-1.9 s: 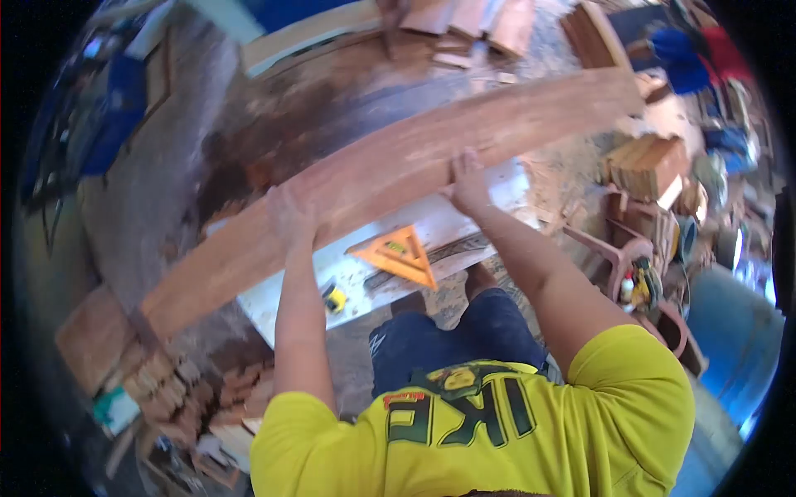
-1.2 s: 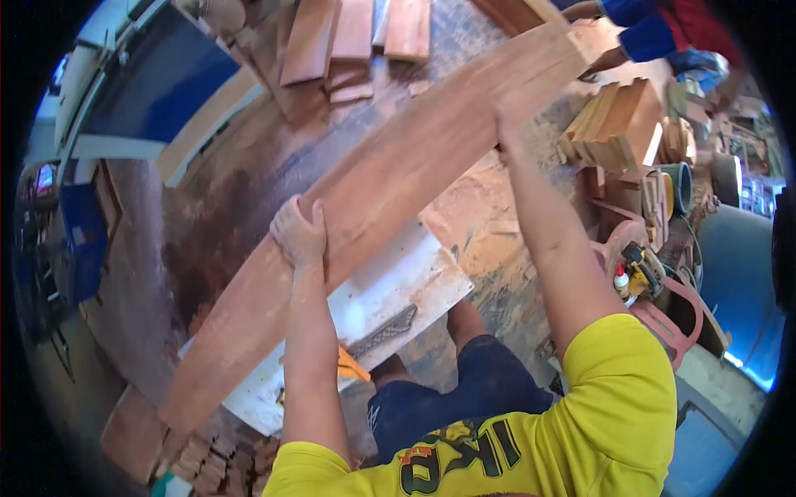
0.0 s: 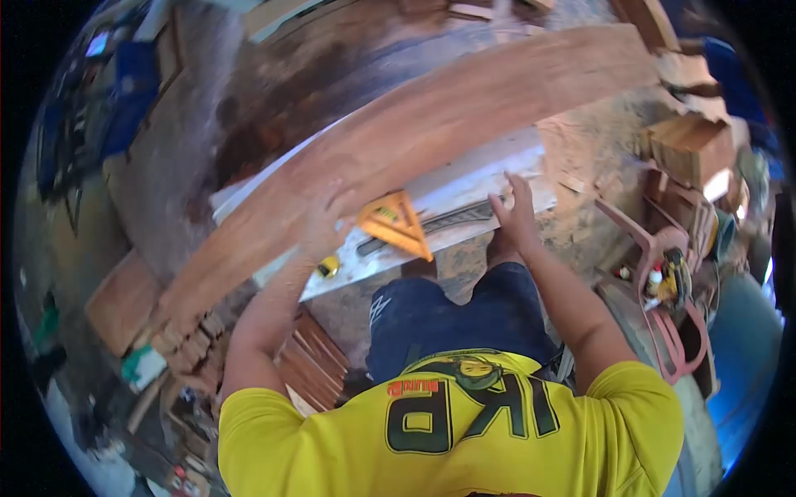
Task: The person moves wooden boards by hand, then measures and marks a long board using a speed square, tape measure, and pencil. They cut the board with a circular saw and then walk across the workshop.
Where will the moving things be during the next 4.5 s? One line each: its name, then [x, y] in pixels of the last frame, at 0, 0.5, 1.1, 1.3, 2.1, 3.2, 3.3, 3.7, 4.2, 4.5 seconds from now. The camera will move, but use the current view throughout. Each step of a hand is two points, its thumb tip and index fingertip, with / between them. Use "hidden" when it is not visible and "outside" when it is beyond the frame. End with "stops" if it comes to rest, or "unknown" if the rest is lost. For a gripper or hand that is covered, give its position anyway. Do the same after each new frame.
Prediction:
long wooden board: [379, 147] [418, 108] stops
orange speed square: [394, 221] [389, 220] [385, 253] [342, 267] [368, 245] [572, 167] [590, 161] [640, 124] [634, 101] [633, 97]
yellow and black circular saw: [673, 278] [673, 278] [673, 278] [673, 278] [673, 278] [673, 278] [673, 278] [674, 272] [685, 277] [688, 214]
left hand: [351, 220]/[347, 193] [395, 258]/[378, 238] [416, 285]/[366, 253] [372, 293]/[329, 271] [398, 281]/[358, 247] [572, 214]/[592, 164] [591, 207]/[610, 160] [643, 162]/[657, 124] [640, 133]/[649, 106] [640, 128]/[644, 98]
right hand: [491, 196]/[510, 172] [405, 217]/[410, 196] [402, 267]/[406, 253] [378, 281]/[376, 266] [602, 86]/[592, 92] [645, 247]/[639, 244] [661, 273]/[655, 270] [681, 286]/[674, 278] [690, 285]/[687, 285] [695, 236]/[692, 238]

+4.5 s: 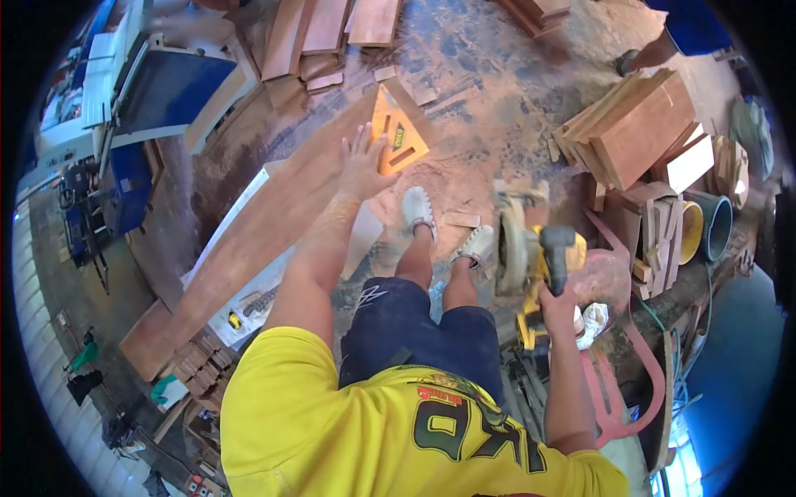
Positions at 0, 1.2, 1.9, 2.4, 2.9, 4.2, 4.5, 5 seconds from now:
yellow and black circular saw: [537, 252] [483, 171] [479, 170] [484, 166] [487, 168] [485, 170] [483, 167] [482, 165]
left hand: [396, 175]/[385, 136] [384, 177]/[374, 138] [386, 176]/[374, 138] [387, 155]/[367, 127] [397, 162]/[380, 136] [390, 177]/[376, 139] stops
right hand: [541, 287]/[547, 286] [494, 191]/[501, 188] [488, 187]/[497, 184] [520, 155]/[500, 184] [520, 156]/[505, 187] [519, 155]/[502, 183] stops

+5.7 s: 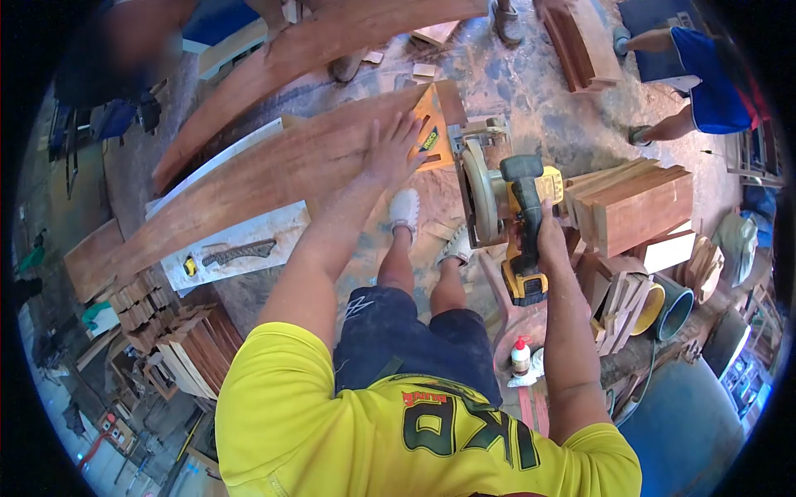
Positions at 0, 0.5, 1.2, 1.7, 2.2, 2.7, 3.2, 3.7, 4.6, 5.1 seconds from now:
orange speed square: [430, 135] [428, 135] [430, 131] [428, 132] [423, 133] [413, 130] [409, 129] [408, 129] [402, 130] [399, 128]
yellow and black circular saw: [510, 199] [509, 197] [508, 198] [510, 194] [507, 186] [504, 173] [501, 162] [496, 149] [486, 112] [477, 87]
left hand: [423, 156]/[416, 121] [425, 108]/[403, 81] [416, 102]/[393, 85] stops
right hand: [550, 200]/[519, 219] [549, 201]/[520, 221] [547, 204]/[520, 223] [547, 197]/[520, 216] [547, 188]/[520, 206] [546, 175]/[520, 192] [544, 160]/[518, 179] [542, 145]/[515, 163] [532, 101]/[504, 123] [520, 67]/[495, 91]

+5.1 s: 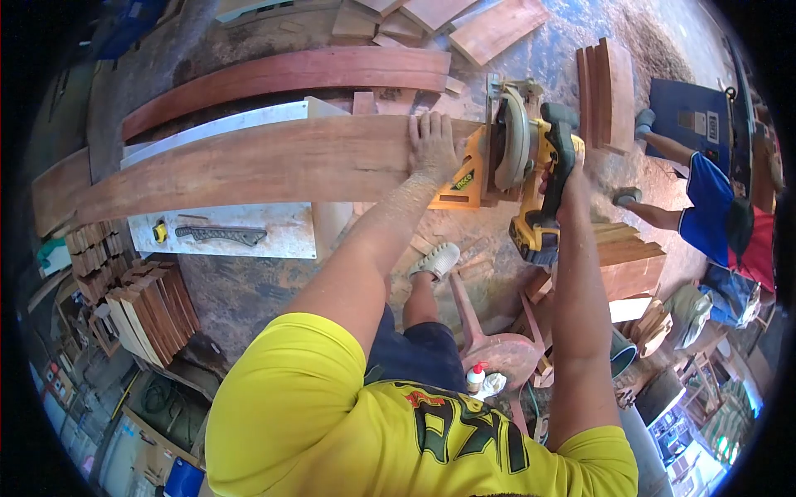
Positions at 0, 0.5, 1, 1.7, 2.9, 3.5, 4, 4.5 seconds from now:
orange speed square: [463, 178] [463, 179] [473, 177] [391, 269] [136, 233] [146, 232] stops
yellow tape measure: [160, 231] [160, 231] [160, 231] [160, 231] [160, 231] [175, 248] [239, 224] [210, 233]
yellow and black circular saw: [534, 152] [563, 159] [543, 360] [513, 381] hidden hidden [510, 383] [510, 383]
wooden pencil: hidden hidden hidden hidden hidden [198, 238] [331, 228] [509, 224]
left hand: [464, 141]/[445, 115] [463, 142]/[449, 114] [471, 210]/[485, 167] [389, 296]/[405, 264] [147, 231]/[132, 231] [174, 257]/[166, 238] [238, 240]/[245, 226] [226, 229]/[226, 227]
right hand: [580, 152]/[549, 162] [600, 180]/[571, 179] [534, 362]/[530, 363] [510, 388]/[503, 379] [191, 223]/[185, 215] [199, 253]/[201, 247] [398, 221]/[401, 220] [538, 212]/[537, 201]

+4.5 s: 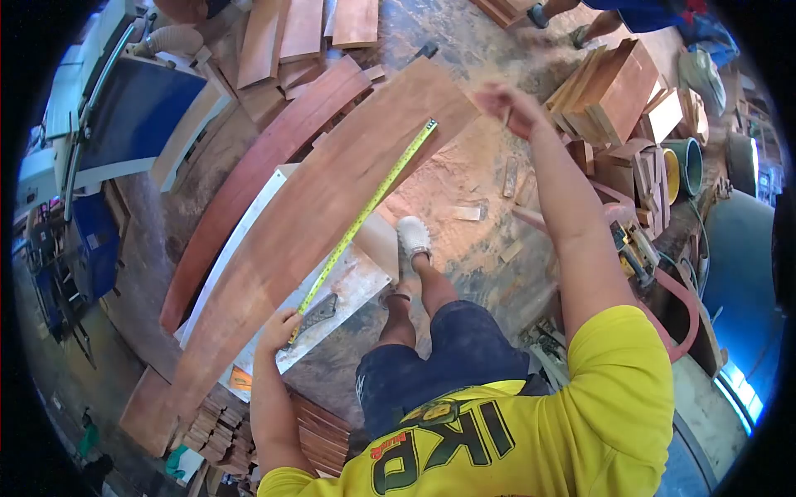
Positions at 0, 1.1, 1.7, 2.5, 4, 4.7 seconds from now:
yellow tape measure: [290, 333] [279, 316] [261, 324] stops
wooden pencil: [507, 116] [485, 90] [395, 249] [303, 252] [310, 256] [311, 255]
left hand: [299, 318]/[299, 318] [288, 302]/[290, 303] [263, 321]/[261, 322] stops
right hand: [517, 85]/[508, 80] [472, 104]/[484, 104] [377, 248]/[369, 257] [298, 277]/[298, 271] stops

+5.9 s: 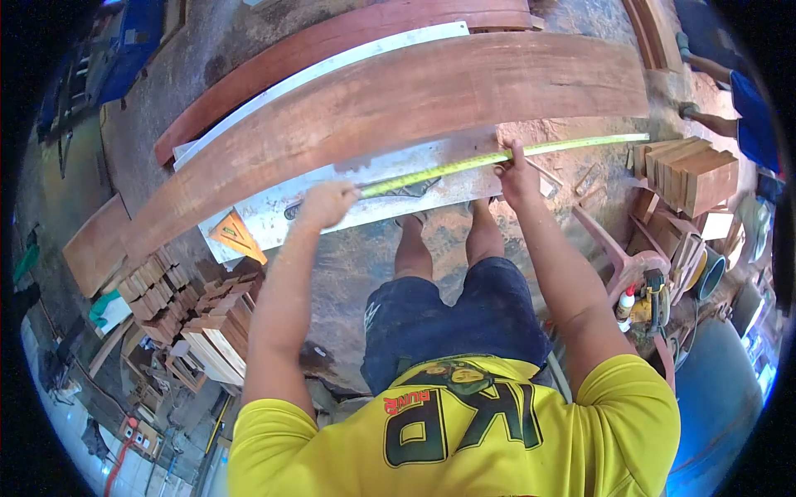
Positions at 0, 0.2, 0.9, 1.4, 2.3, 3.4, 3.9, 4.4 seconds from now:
yellow tape measure: [346, 196] [371, 239] [311, 216] [274, 213] hidden hidden hidden hidden
wooden pencil: [541, 171] [530, 184] [436, 214] [485, 215] [728, 342] hidden hidden hidden
left hand: [358, 194]/[351, 193] [392, 225]/[382, 220] [337, 210]/[315, 199] [336, 222]/[325, 208] [737, 317]/[735, 317] unknown
right hand: [514, 142]/[501, 146] [494, 163]/[485, 169] [402, 220]/[399, 224] [464, 190]/[430, 181] [735, 345]/[732, 340] unknown

